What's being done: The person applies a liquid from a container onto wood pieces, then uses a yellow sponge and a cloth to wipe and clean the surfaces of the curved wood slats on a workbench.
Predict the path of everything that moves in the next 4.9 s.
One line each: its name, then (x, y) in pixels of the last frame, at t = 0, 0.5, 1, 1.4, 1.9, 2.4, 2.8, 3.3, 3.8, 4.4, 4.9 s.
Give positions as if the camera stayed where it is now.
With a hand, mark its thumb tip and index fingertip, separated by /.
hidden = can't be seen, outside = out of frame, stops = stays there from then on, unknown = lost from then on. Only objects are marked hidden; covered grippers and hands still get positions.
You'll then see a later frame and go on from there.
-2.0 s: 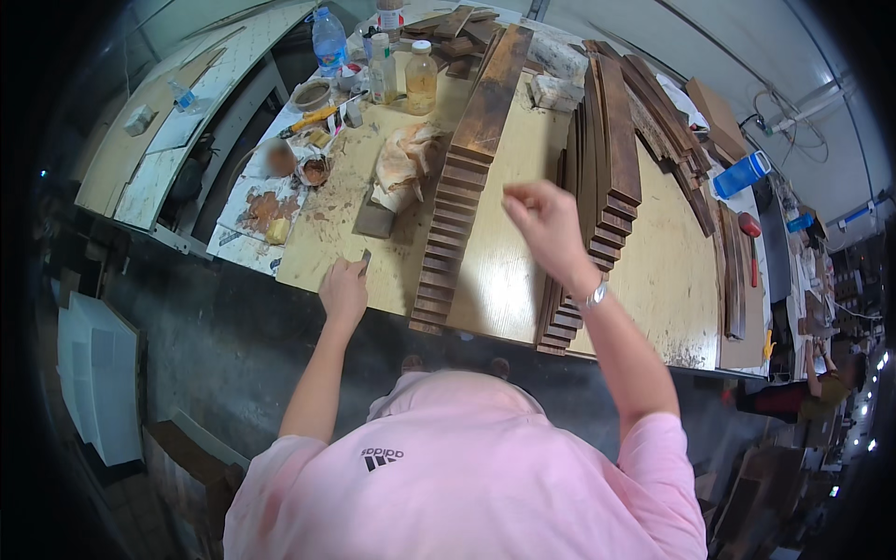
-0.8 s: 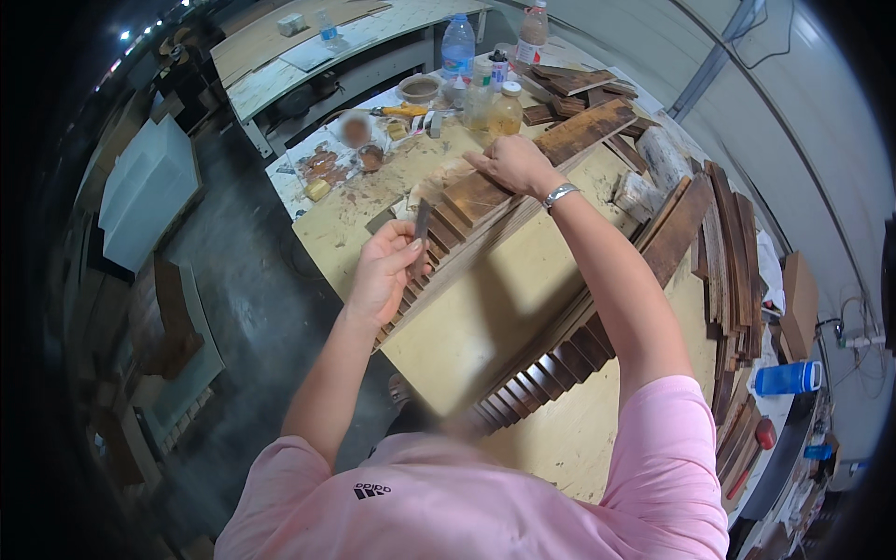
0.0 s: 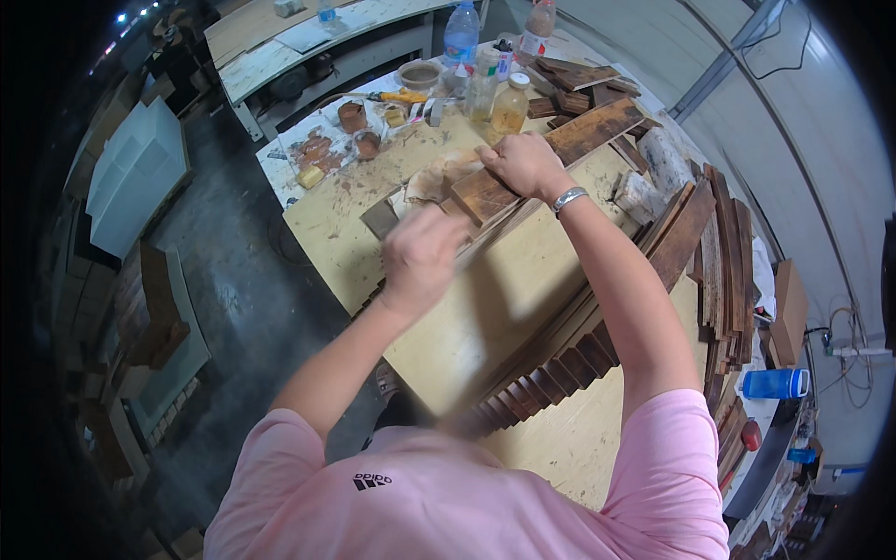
small flat metal scraper blade: (429, 204) (427, 198) (409, 215) (391, 245) (389, 251) (431, 222) (461, 266) (411, 282) (367, 298) hidden hidden
left hand: (455, 232)/(464, 222) (463, 220)/(433, 204) (436, 232)/(431, 211) (418, 259)/(405, 238) (412, 273)/(407, 248) (418, 239)/(427, 225) (452, 265)/(446, 269) (429, 236)/(420, 240) (367, 305)/(361, 289) (200, 448)/(149, 469) (183, 516)/outside
right hand: (480, 152)/(505, 169) (486, 151)/(508, 170) (488, 237)/(445, 169) (488, 237)/(454, 188) (449, 192)/(450, 170) (445, 173)/(488, 191) (451, 165)/(488, 188) (458, 166)/(488, 184) (524, 150)/(473, 143) outside (637, 430)/(612, 402)

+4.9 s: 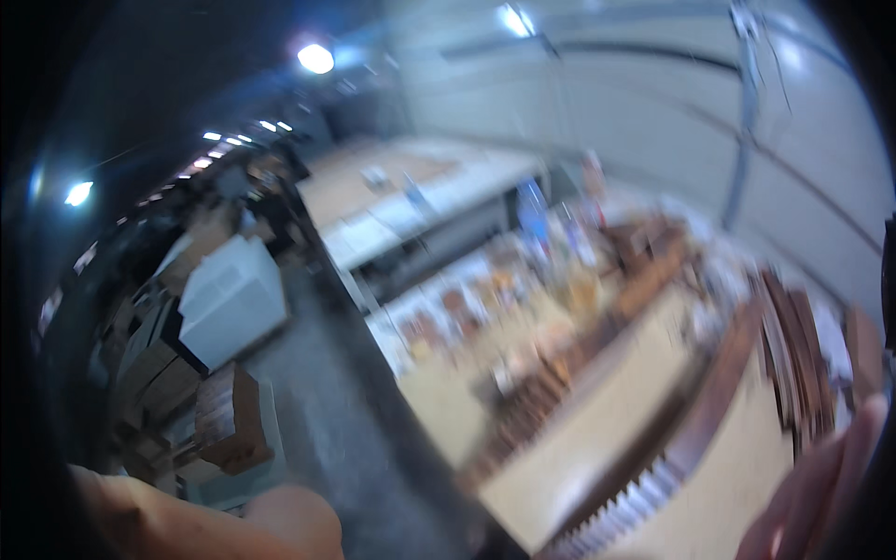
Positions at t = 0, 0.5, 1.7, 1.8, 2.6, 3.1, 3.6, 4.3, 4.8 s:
small flat metal scraper blade: hidden hidden (526, 417) (527, 417) (532, 408) (535, 402) (529, 415) (547, 456) (515, 467)
left hand: (355, 500)/(364, 482) (342, 508)/(350, 482) (518, 425)/(527, 409) (521, 425)/(529, 412) (544, 425)/(548, 420) (539, 416)/(541, 412) (533, 431)/(533, 425) (535, 452)/(535, 449) (513, 473)/(513, 467)
right hand: (689, 494)/(662, 477) (729, 462)/(710, 438) (582, 401)/(555, 373) (581, 401)/(556, 378) (558, 366)/(586, 376) (560, 365)/(584, 375) (559, 364)/(584, 374) (564, 366)/(586, 374) (540, 393)/(549, 370)

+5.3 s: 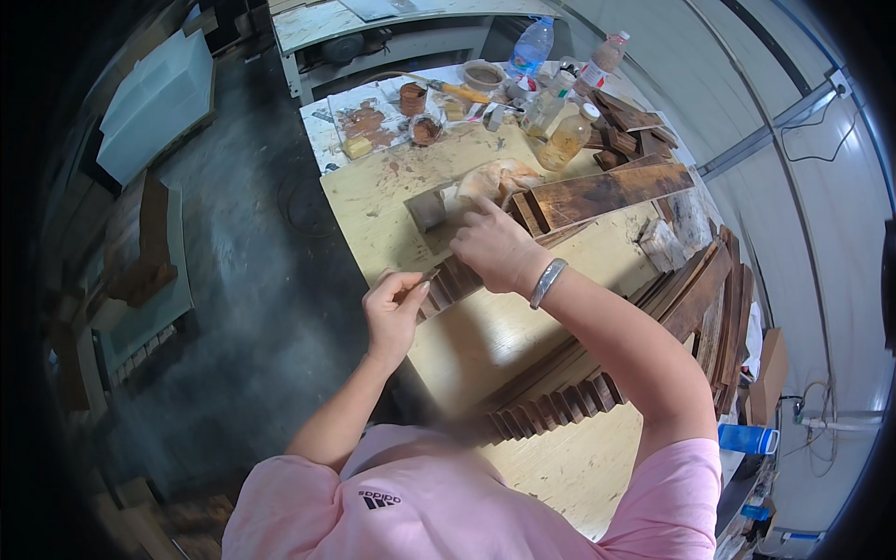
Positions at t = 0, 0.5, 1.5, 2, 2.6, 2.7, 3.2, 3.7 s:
small flat metal scraper blade: (427, 277) (455, 264) (478, 259) (494, 279) (471, 275) (456, 247) (464, 266) (471, 286)
left hand: (423, 286)/(422, 281) (450, 270)/(449, 264) (469, 260)/(472, 257) (479, 269)/(483, 266) (460, 269)/(462, 263) (457, 260)/(458, 254) (457, 275)/(459, 270) (457, 280)/(461, 274)
right hand: (480, 267)/(471, 256) (560, 240)/(530, 183) (519, 177)/(540, 206) stops

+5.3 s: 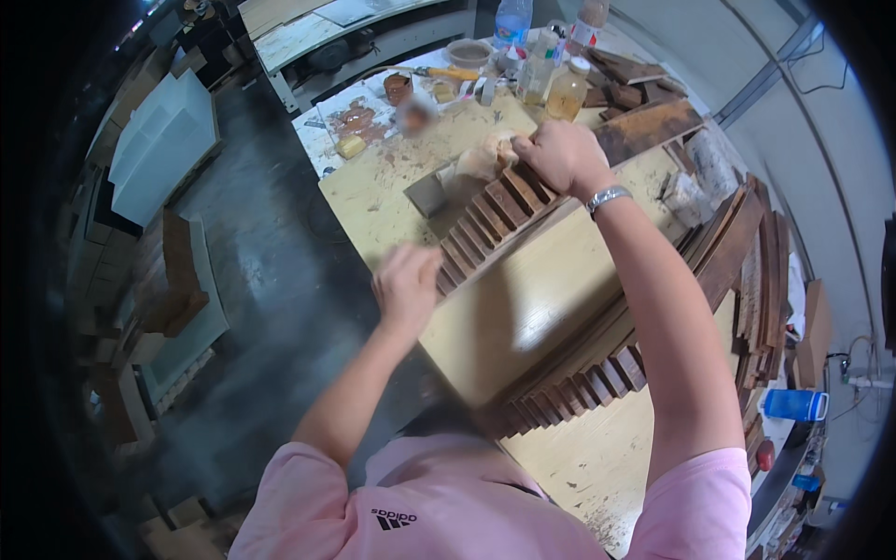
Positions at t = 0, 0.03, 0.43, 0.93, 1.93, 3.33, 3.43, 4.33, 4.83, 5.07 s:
small flat metal scraper blade: hidden hidden hidden hidden (443, 241) hidden hidden hidden hidden (419, 321)
left hand: (442, 273)/(444, 269) (447, 278)/(449, 273) (450, 278)/(452, 270) (438, 280)/(439, 274) (432, 253)/(437, 251) (421, 290)/(429, 286) (418, 283)/(425, 277) (411, 290)/(419, 284) (405, 308)/(406, 302) (408, 321)/(410, 315)
right hand: (516, 140)/(540, 156) (518, 140)/(543, 157) (528, 140)/(555, 161) (526, 140)/(553, 159) (524, 138)/(549, 158) (526, 136)/(553, 153) (527, 137)/(553, 153) (530, 135)/(563, 154) stops

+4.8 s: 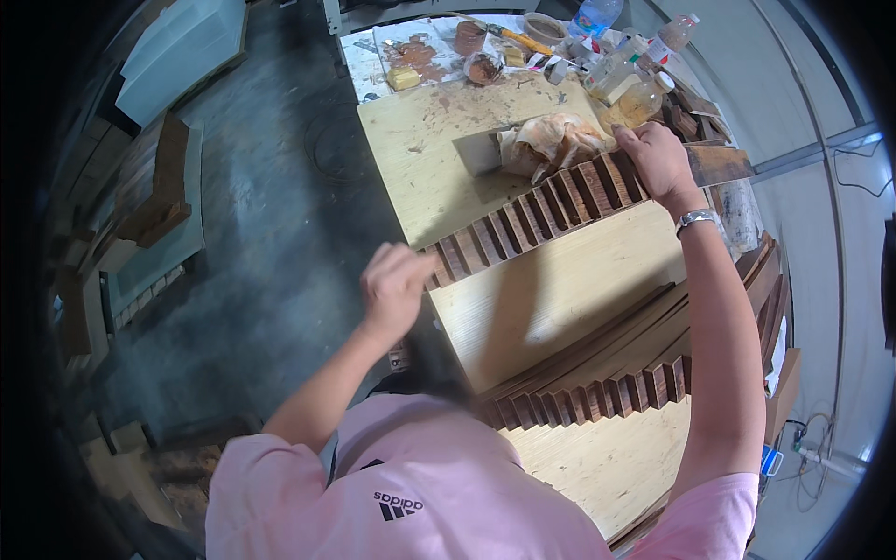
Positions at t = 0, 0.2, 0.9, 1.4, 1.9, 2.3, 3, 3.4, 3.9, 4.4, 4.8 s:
small flat metal scraper blade: hidden (440, 288) (433, 288) (427, 288) (422, 292) (418, 295) (450, 242) (435, 237) (455, 234) (472, 268) (448, 229)
left hand: (427, 270)/(431, 263) (426, 285)/(432, 279) (409, 288)/(413, 282) (413, 280)/(416, 281) (417, 274)/(413, 276) (406, 288)/(407, 288) (459, 250)/(440, 243) (460, 255)/(442, 245) (451, 238)/(450, 233) (463, 262)/(453, 260) (481, 249)/(454, 245)

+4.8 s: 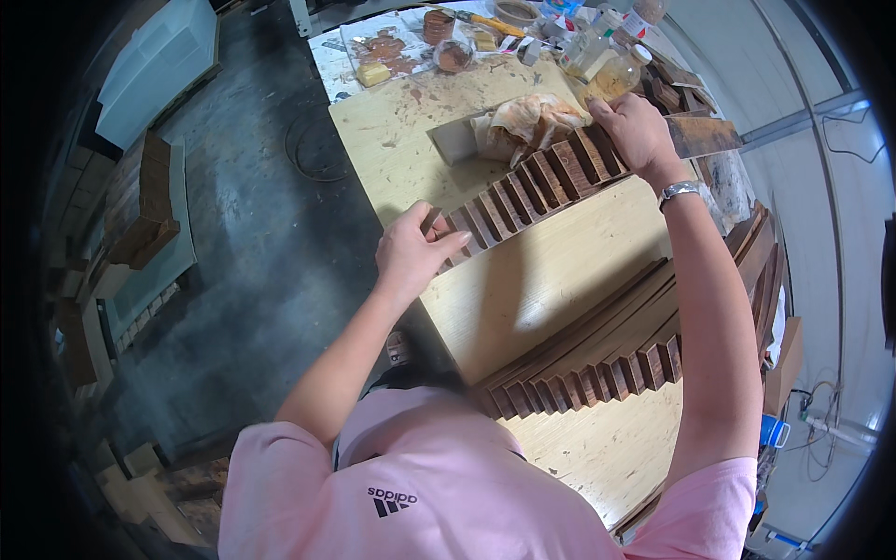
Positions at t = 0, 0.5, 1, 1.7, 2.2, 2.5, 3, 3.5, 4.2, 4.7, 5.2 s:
small flat metal scraper blade: (430, 221) (436, 222) (488, 284) (672, 327) (667, 344) (665, 356) (666, 342) (667, 327) (668, 369) (668, 360) (642, 344)
left hand: (464, 239)/(438, 237) (457, 234)/(434, 229) (485, 284)/(494, 282) (661, 326)/(669, 325) (661, 334)/(665, 338) (656, 344)/(659, 347) (652, 333)/(662, 328) (655, 341)/(667, 341) (656, 359)/(670, 360) (654, 349)/(666, 347) (633, 345)/(643, 341)
right hand: (589, 104)/(613, 134) (587, 89)/(608, 124) (706, 262)/(704, 262) (688, 272)/(681, 285) (687, 266)/(680, 278) (684, 266)/(678, 276) (682, 256)/(679, 273) (689, 260)/(683, 272) stops

